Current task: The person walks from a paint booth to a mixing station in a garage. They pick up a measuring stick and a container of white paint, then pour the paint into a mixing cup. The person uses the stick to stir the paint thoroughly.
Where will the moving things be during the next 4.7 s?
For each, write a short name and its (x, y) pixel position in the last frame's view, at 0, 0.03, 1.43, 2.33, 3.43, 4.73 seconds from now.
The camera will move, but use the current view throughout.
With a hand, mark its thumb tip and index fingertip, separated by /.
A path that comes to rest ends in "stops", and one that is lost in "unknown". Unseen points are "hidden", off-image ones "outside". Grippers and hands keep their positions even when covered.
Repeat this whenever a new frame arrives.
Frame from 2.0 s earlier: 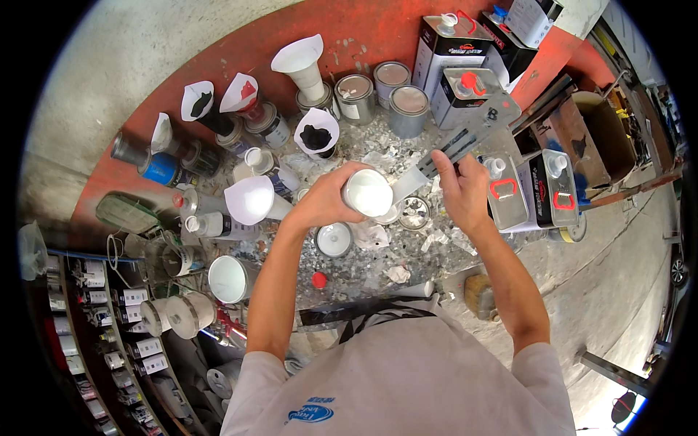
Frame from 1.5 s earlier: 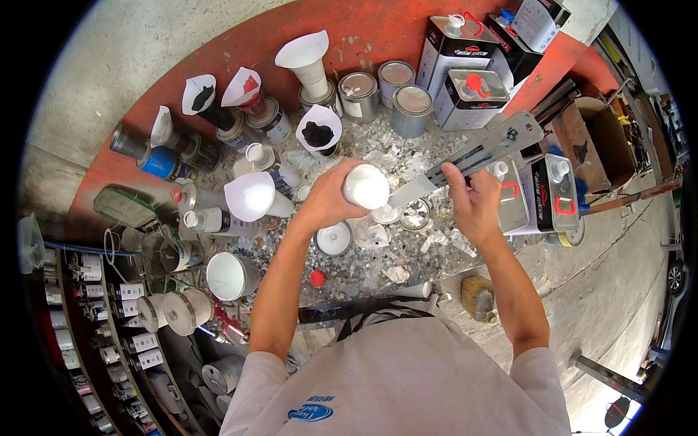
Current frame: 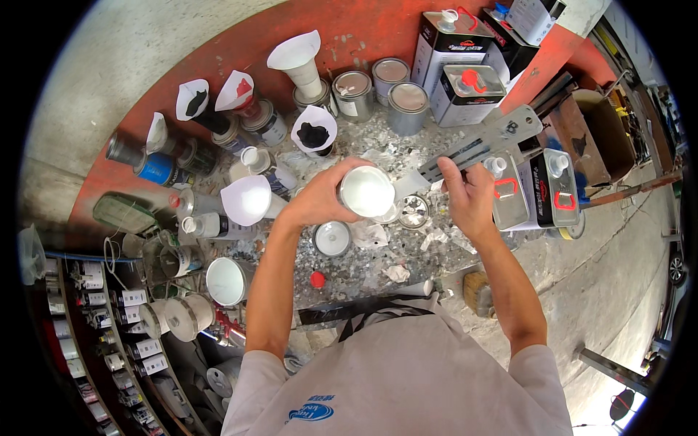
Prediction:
white plastic paint cup: (366, 191) (367, 191) (372, 123) (378, 122) stops
metal measuring stick: (467, 152) (468, 152) (444, 190) (412, 197) (281, 295) (263, 323)
clear mixing cup: (385, 216) (385, 216) (385, 216) (394, 258) (313, 334) (294, 345)
white paper cone strainer: (246, 199) (246, 199) (246, 199) (246, 199) (247, 199) (219, 284)
left hand: (362, 220)/(372, 170) (363, 219)/(372, 169) (387, 145)/(357, 118) (402, 274)/(387, 238) (332, 338)/(304, 321) (316, 348)/(290, 331)
right hand: (441, 161)/(444, 169) (442, 162)/(445, 168) (413, 194)/(416, 186) (408, 217)/(404, 211) (285, 199)/(285, 195) (269, 287)/(251, 278)

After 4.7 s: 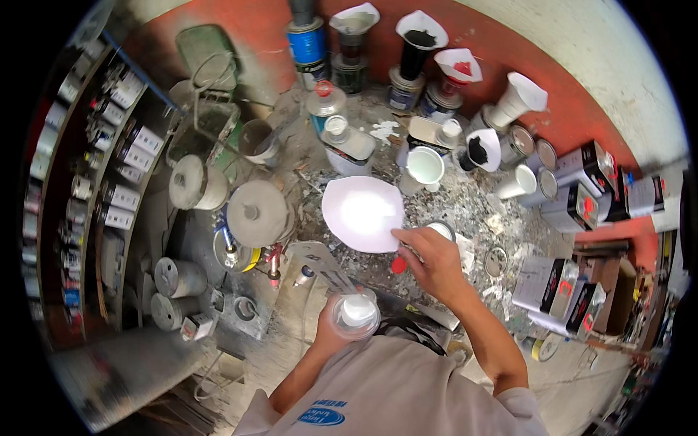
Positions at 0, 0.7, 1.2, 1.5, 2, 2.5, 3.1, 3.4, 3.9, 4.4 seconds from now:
metal measuring stick: (327, 272) (435, 227) (483, 203) (509, 197) (530, 197) (534, 193) (535, 194) (536, 195) (533, 195) (501, 188)
clear mixing cup: (354, 315) (465, 312) (493, 286) (501, 267) (511, 262) (512, 261) (514, 262) (516, 262) (515, 266) (498, 267)
Aoshen metal can with red handle: (545, 286) (545, 286) (554, 276) (574, 279) (585, 285) (592, 280) (596, 284) (597, 286) (579, 288) (560, 264)
left hand: (370, 327)/(355, 298) (447, 318)/(441, 279) (478, 300)/(467, 255) (487, 283)/(482, 239) (500, 278)/(496, 234) (503, 277)/(499, 233) (504, 277)/(502, 235) (507, 278)/(503, 235) (506, 281)/(503, 235) (487, 287)/(481, 243)
right hand: (405, 251)/(402, 232) (527, 323)/(545, 325) (537, 286)/(565, 297) (553, 307)/(595, 288) (562, 317)/(595, 296) (567, 314)/(590, 298) (569, 319)/(591, 303) (569, 321)/(591, 305) (563, 319)/(607, 288) (545, 274)/(573, 284)

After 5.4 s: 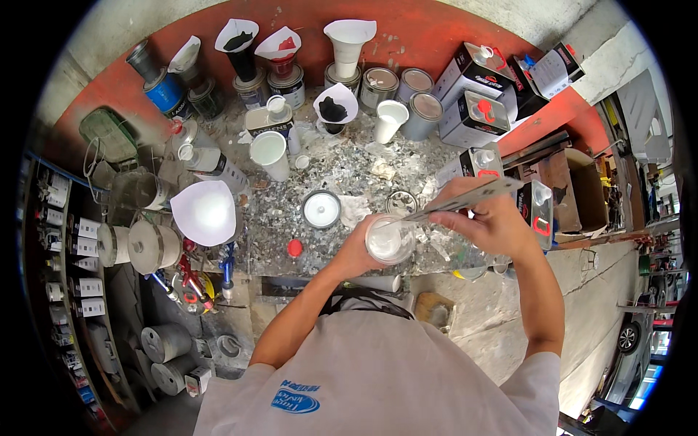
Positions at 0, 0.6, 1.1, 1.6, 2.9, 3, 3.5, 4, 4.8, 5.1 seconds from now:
metal measuring stick: (458, 201) (444, 211) (457, 199) (454, 206) (405, 169) (396, 164) (396, 146) (414, 144) stops
clear mixing cup: (389, 240) (385, 227) (390, 228) (393, 227) (379, 232) (375, 228) (377, 213) (388, 210) stops
Aoshen metal can with red handle: (471, 172) (471, 172) (471, 172) (471, 172) (475, 182) (475, 181) (464, 198) (480, 197) stops
left hand: (394, 264)/(389, 217) (394, 249)/(381, 209) (397, 250)/(381, 208) (400, 251)/(391, 207) (390, 255)/(378, 214) (388, 251)/(374, 210) (387, 235)/(368, 196) (395, 232)/(378, 193) unknown
right hand: (434, 222)/(438, 214) (425, 226)/(419, 204) (440, 206)/(439, 191) (435, 218)/(424, 199) (465, 203)/(507, 205) (464, 200)/(504, 199) (471, 237)/(508, 193) (476, 247)/(491, 208) (480, 247)/(484, 212) (481, 249)/(485, 214)

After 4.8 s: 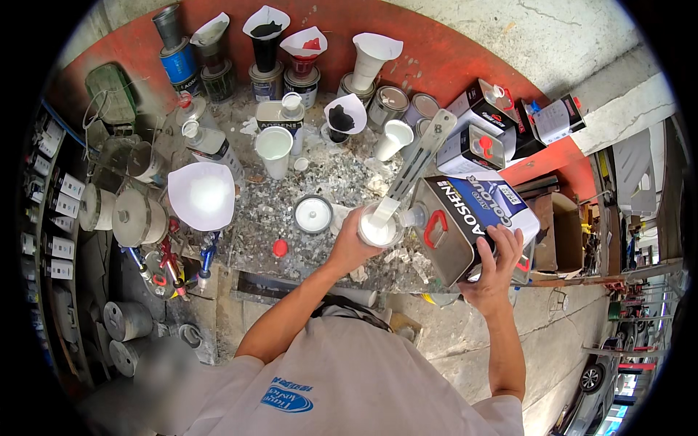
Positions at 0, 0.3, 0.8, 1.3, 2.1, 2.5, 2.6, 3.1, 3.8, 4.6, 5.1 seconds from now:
metal measuring stick: (415, 166) (415, 166) (415, 167) (416, 168) (398, 169) (392, 173) (398, 169) (419, 165) (419, 163) (413, 164) (378, 172)
clear mixing cup: (380, 226) (381, 225) (381, 226) (382, 226) (371, 231) (364, 236) (371, 230) (385, 226) (385, 226) (381, 227) (358, 238)
Aoshen metal can with red handle: (473, 223) (475, 224) (476, 225) (476, 227) (471, 221) (463, 209) (462, 214) (477, 225) (479, 225) (466, 229) (461, 204)
right hand: (465, 273)/(477, 240) (465, 274)/(478, 242) (467, 276)/(478, 243) (468, 276)/(480, 245) (467, 240)/(509, 224) (458, 240)/(502, 216) (460, 251)/(504, 216) (470, 268)/(492, 232) (471, 270)/(489, 237) (469, 268)/(505, 224) (448, 216)/(488, 224)

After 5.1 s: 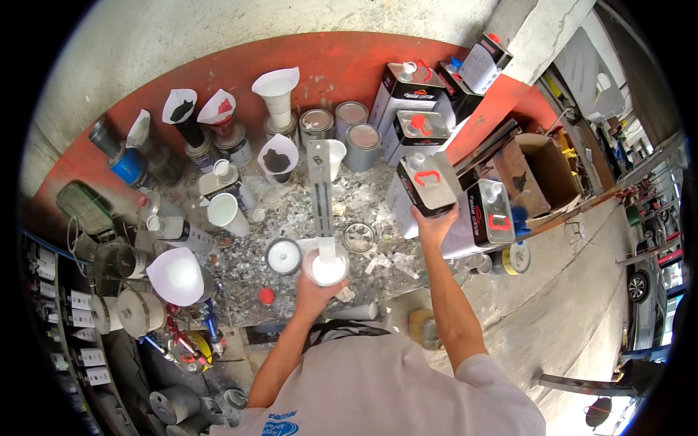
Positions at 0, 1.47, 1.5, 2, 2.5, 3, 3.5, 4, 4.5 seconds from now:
metal measuring stick: (322, 198) (387, 266) (385, 268) (390, 288) (393, 272) (334, 299) (306, 291) (297, 259) (320, 236)
clear mixing cup: (326, 265) (349, 277) (348, 276) (353, 278) (361, 304) (300, 350) (288, 341) (298, 315) (312, 298)
small red cap: (266, 295) (266, 295) (266, 295) (266, 295) (266, 295) (267, 299) (324, 289) (377, 216) (439, 200)
left hand: (347, 283)/(322, 252) (360, 293)/(342, 261) (360, 293)/(342, 261) (364, 296)/(345, 264) (365, 321)/(354, 287) (313, 359)/(291, 330) (305, 353)/(280, 322) (318, 327)/(296, 300) (334, 313)/(312, 279)
right hand: (412, 209)/(456, 201) (371, 274)/(365, 262) (370, 277)/(364, 266) (376, 294)/(363, 281) (388, 289)/(374, 256) (278, 297)/(270, 296) (312, 260)/(300, 265) (376, 220)/(388, 211) (433, 204)/(447, 185)

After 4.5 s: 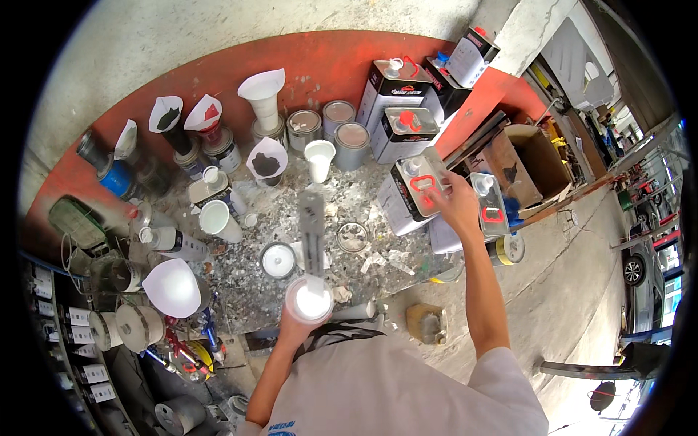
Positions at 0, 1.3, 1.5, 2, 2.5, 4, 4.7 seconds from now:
metal measuring stick: (312, 238) (382, 261) (385, 258) (371, 262) (371, 256) (375, 258) (384, 261)
clear mixing cup: (309, 301) (341, 271) (342, 271) (343, 265) (341, 261) (354, 268) (355, 270)
small red cap: (430, 194) (415, 202) stops
left hand: (331, 314)/(307, 282) (355, 289)/(330, 256) (353, 287)/(328, 256) (355, 288)/(333, 250) (350, 280)/(324, 246) (356, 288)/(338, 253) (361, 293)/(342, 257)
right hand: (423, 198)/(436, 178) (361, 274)/(353, 259) (362, 266)/(359, 253) (357, 272)/(345, 262) (350, 270)/(335, 249) (363, 270)/(346, 259) (368, 273)/(355, 263)

